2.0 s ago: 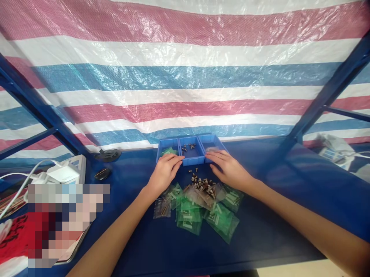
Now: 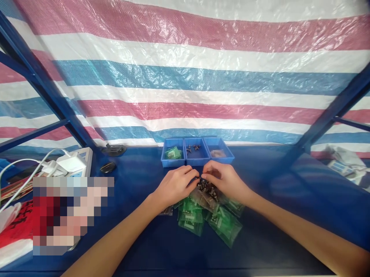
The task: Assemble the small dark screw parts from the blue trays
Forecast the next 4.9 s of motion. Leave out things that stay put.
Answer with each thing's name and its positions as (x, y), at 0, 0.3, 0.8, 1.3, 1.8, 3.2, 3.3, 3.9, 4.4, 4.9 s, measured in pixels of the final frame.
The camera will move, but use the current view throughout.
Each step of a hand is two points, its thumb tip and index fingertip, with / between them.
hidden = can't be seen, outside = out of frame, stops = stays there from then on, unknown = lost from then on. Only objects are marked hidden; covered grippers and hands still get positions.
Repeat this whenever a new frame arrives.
small clear plastic bag: hidden hidden hidden hidden hidden hidden hidden hidden (193, 184) (205, 174)
left hand: (198, 180)/(198, 178) (192, 175)/(194, 173) (201, 181)/(198, 178) (199, 178)/(197, 180) (198, 179)/(199, 177) (183, 163)/(188, 163) (188, 170)/(193, 170) (187, 188)/(185, 179) (191, 185)/(188, 182) (195, 178)/(202, 166)
right hand: (204, 174)/(206, 177) (206, 167)/(201, 171) (204, 176)/(203, 177) (203, 178)/(199, 179) (203, 176)/(204, 183) (208, 167)/(205, 166) (206, 181)/(203, 180) (205, 185)/(200, 182) (202, 190)/(195, 191) (214, 173)/(210, 173)

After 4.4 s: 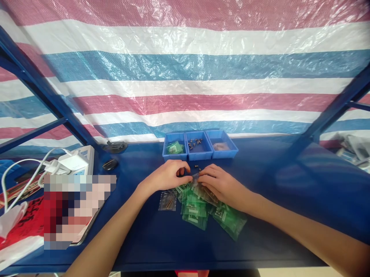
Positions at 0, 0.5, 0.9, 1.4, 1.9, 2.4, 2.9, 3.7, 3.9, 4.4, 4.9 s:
small clear plastic bag: (195, 178) (207, 168) (203, 168) (205, 170) (204, 167) (203, 164) (204, 171) (221, 147) stops
left hand: (193, 179)/(189, 176) (197, 173)/(204, 160) (198, 171)/(198, 169) (204, 178)/(201, 168) (198, 172)/(204, 164) (197, 173)/(194, 174) (201, 172)/(200, 174) (193, 166)/(198, 164) (192, 166)/(195, 164) (192, 172)/(199, 166) (192, 172)/(200, 167)
right hand: (204, 184)/(197, 185) (216, 167)/(211, 167) (214, 170)/(205, 170) (211, 170)/(210, 176) (209, 172)/(206, 174) (211, 173)/(203, 170) (211, 170)/(207, 174) (231, 137)/(227, 139) (222, 151)/(218, 152) (209, 177)/(200, 175) (209, 178)/(200, 176)

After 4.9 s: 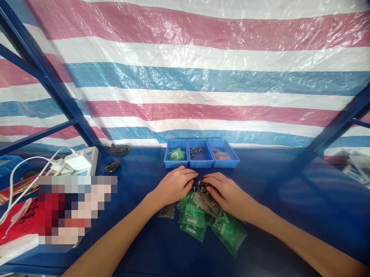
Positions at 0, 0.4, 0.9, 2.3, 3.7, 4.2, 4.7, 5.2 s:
small dark screw part: hidden (192, 178) (198, 175) (206, 181) stops
left hand: (193, 180)/(201, 175) (189, 177)/(192, 180) (196, 179)/(200, 174) (207, 185)/(206, 185) (205, 184)/(208, 182) (205, 184)/(208, 184) (206, 185)/(209, 184) (208, 184)/(211, 181)
right hand: (210, 187)/(201, 184) (209, 188)/(201, 185) (211, 182)/(203, 175) (211, 181)/(205, 182) (207, 182)/(206, 185) (209, 180)/(209, 188) (208, 179)/(211, 189) (209, 178)/(207, 187)

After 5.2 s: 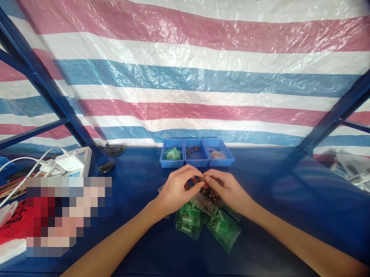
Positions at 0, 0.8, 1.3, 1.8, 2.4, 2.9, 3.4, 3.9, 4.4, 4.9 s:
left hand: (203, 183)/(206, 180) (185, 172)/(184, 172) (183, 169)/(180, 172) (187, 189)/(188, 187) (194, 202)/(189, 189) (188, 178)/(196, 173) (186, 177)/(193, 174) (189, 173)/(189, 172) (191, 175)/(191, 171) (190, 170)/(194, 167)
right hand: (205, 177)/(203, 186) (204, 159)/(201, 154) (205, 185)/(202, 182) (202, 201)/(197, 198) (206, 189)/(202, 183) (207, 184)/(204, 184) (204, 182)/(201, 181) (192, 177)/(190, 176) (193, 174)/(194, 177) (195, 170)/(192, 175)

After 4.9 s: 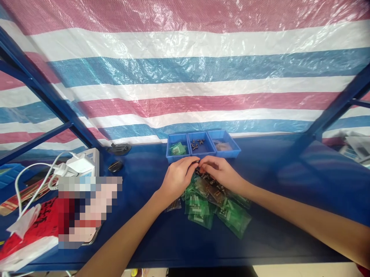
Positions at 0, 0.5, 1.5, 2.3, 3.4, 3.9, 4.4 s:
left hand: (197, 164)/(201, 161) (200, 166)/(201, 166) (199, 161)/(201, 163) (199, 164)/(201, 155) (197, 171)/(198, 169) (195, 166)/(194, 170) (204, 170)/(203, 173)
right hand: (202, 164)/(200, 169) (203, 168)/(202, 169) (204, 166)/(205, 168) (203, 158)/(205, 161) (209, 179)/(202, 177) (209, 177)/(203, 176) (210, 174)/(208, 175)

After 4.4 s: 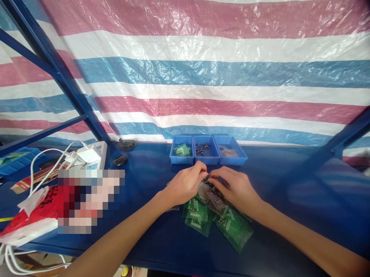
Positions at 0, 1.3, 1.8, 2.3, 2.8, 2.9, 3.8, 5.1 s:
left hand: (206, 172)/(205, 176) (206, 177)/(215, 170) (209, 176)/(211, 172) (208, 177)/(208, 181) (209, 179)/(210, 176) (209, 178)/(210, 175) (209, 176)/(215, 173) (196, 170)/(199, 169)
right hand: (212, 177)/(210, 178) (215, 176)/(213, 180) (217, 175)/(210, 172) (213, 177)/(211, 179) (211, 173)/(211, 180) (211, 172)/(211, 180) (211, 173)/(213, 181) (215, 153)/(212, 151)

